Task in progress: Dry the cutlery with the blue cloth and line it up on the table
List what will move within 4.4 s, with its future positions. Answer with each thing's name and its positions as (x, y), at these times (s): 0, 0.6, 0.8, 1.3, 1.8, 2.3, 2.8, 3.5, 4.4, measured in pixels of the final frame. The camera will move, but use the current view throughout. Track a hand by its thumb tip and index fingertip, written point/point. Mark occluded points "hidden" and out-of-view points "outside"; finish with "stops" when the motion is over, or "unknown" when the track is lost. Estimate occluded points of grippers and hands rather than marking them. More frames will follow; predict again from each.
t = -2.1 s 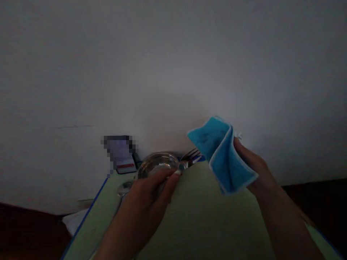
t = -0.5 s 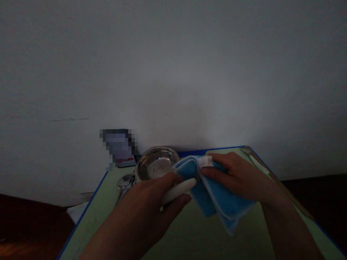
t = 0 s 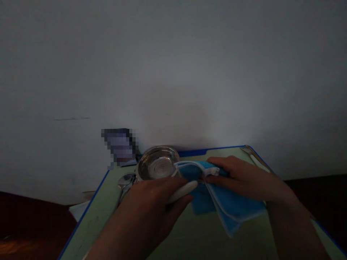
blue cloth with white trim: (220, 195) (219, 196) (222, 204) (222, 198) (216, 193) (218, 184) (217, 188) (216, 189) (208, 179)
fork with white handle: (191, 186) (188, 187) (187, 189) (195, 188) (193, 187) (194, 181) (194, 184) (192, 183) (186, 175)
left hand: (189, 197)/(193, 189) (190, 198)/(191, 191) (188, 198)/(188, 190) (196, 194)/(196, 194) (194, 195)/(191, 192) (189, 195)/(184, 191) (194, 197)/(192, 190) (187, 194)/(185, 194) (183, 183)/(181, 183)
right hand: (207, 180)/(200, 175) (204, 176)/(198, 176) (211, 193)/(198, 180) (206, 179)/(204, 184) (209, 186)/(199, 181) (210, 172)/(208, 174) (208, 180)/(207, 178) (207, 178)/(201, 176) (210, 173)/(197, 167)

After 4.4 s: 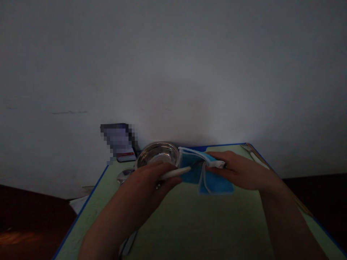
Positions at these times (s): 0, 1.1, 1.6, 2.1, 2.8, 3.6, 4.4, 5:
blue cloth with white trim: (207, 173) (211, 184) (213, 177) (213, 178) (213, 180) (207, 157) (211, 179) (208, 178)
fork with white handle: (185, 170) (187, 177) (184, 176) (185, 176) (186, 177) (183, 178) (186, 176) (185, 179)
left hand: (182, 177)/(180, 178) (187, 180)/(181, 192) (182, 182)/(176, 193) (184, 181)/(180, 190) (185, 182)/(179, 192) (183, 183)/(179, 191) (186, 180)/(177, 189) (185, 182)/(179, 191)
right hand: (209, 168)/(196, 162) (202, 172)/(204, 177) (215, 172)/(212, 176) (209, 170)/(205, 172) (207, 169)/(207, 174) (212, 158)/(214, 165) (200, 167)/(200, 166) (202, 171)/(197, 165)

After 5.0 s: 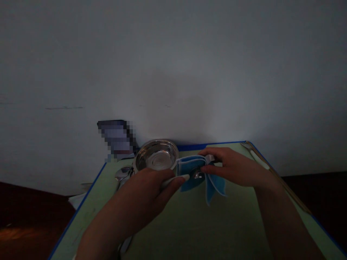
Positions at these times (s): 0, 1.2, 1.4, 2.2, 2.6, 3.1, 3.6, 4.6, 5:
blue cloth with white trim: (207, 177) (210, 161) (211, 159) (207, 176) (210, 178) (210, 194) (214, 181) (217, 199) (210, 189)
fork with white handle: (184, 178) (182, 168) (181, 169) (181, 157) (177, 168) (172, 176) (174, 168) (176, 192) (178, 188)
left hand: (184, 181)/(178, 190) (176, 174)/(178, 168) (176, 174)/(177, 167) (172, 158)/(170, 151) (175, 173)/(176, 173) (168, 180)/(167, 186) (173, 175)/(174, 180) (180, 207)/(170, 208) (184, 199)/(175, 204)
right hand: (202, 169)/(197, 164) (210, 149)/(202, 146) (211, 147)/(204, 145) (197, 161)/(194, 157) (198, 163)/(197, 163) (196, 172)/(191, 173) (201, 161)/(199, 162) (203, 187)/(201, 184) (200, 180)/(194, 175)

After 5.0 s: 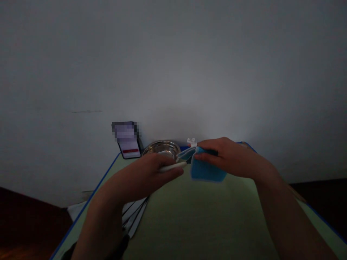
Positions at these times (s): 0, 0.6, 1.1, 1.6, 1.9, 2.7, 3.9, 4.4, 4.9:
blue cloth with white trim: (206, 165) (208, 167) (208, 169) (209, 173) (211, 170) (207, 150) (196, 172) (198, 172) (200, 179)
fork with white handle: (181, 165) (179, 168) (180, 168) (181, 169) (180, 166) (157, 140) (167, 133) (165, 138) (170, 142)
right hand: (198, 156)/(193, 156) (206, 157)/(195, 157) (214, 158)/(202, 160) (201, 164)/(192, 164) (205, 159)/(198, 162) (211, 142)/(209, 144) (202, 170)/(199, 164) (205, 166)/(202, 168) (205, 177)/(201, 168)

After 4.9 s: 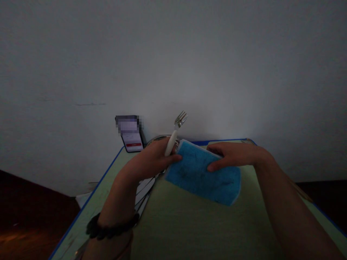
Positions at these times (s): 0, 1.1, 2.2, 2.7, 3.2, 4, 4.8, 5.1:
blue cloth with white trim: (205, 173) (219, 157) (214, 170) (219, 169) (221, 166) (219, 166) (216, 169) (221, 170)
fork with white handle: (175, 134) (187, 163) (192, 157) (193, 156) (194, 152) (182, 156) (197, 154) (197, 153)
left hand: (181, 157)/(181, 152) (190, 168)/(181, 179) (190, 149)/(178, 170) (190, 147)/(182, 165) (177, 154)/(183, 152) (176, 160)/(175, 164) (190, 158)/(183, 166) (184, 158)/(179, 166)
right hand: (210, 171)/(206, 162) (206, 145)/(204, 144) (200, 158)/(194, 160) (200, 156)/(197, 160) (207, 154)/(203, 155) (204, 154)/(204, 157) (199, 156)/(200, 159) (204, 156)/(204, 160)

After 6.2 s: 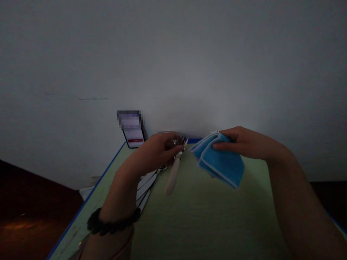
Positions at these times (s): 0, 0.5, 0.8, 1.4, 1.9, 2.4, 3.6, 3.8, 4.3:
blue cloth with white trim: (221, 160) (203, 154) (202, 164) (200, 160) (222, 178) (229, 178) (229, 174) (227, 174) (221, 173)
fork with white handle: (177, 163) (178, 155) (184, 153) (193, 135) (196, 153) (200, 155) (207, 155) (204, 156) (199, 152)
left hand: (185, 148)/(185, 150) (180, 142)/(181, 145) (186, 140)/(185, 146) (193, 127)/(192, 128) (194, 154)/(189, 161) (192, 153)/(193, 159) (187, 155)/(185, 170) (194, 156)/(192, 168) (197, 155)/(192, 166)
right hand: (214, 147)/(217, 151) (214, 143)/(207, 151) (208, 149)/(203, 157) (195, 140)/(195, 149) (196, 162)/(203, 166) (203, 161)/(204, 165) (205, 160)/(209, 164) (204, 161)/(207, 164) (200, 160)/(200, 161)

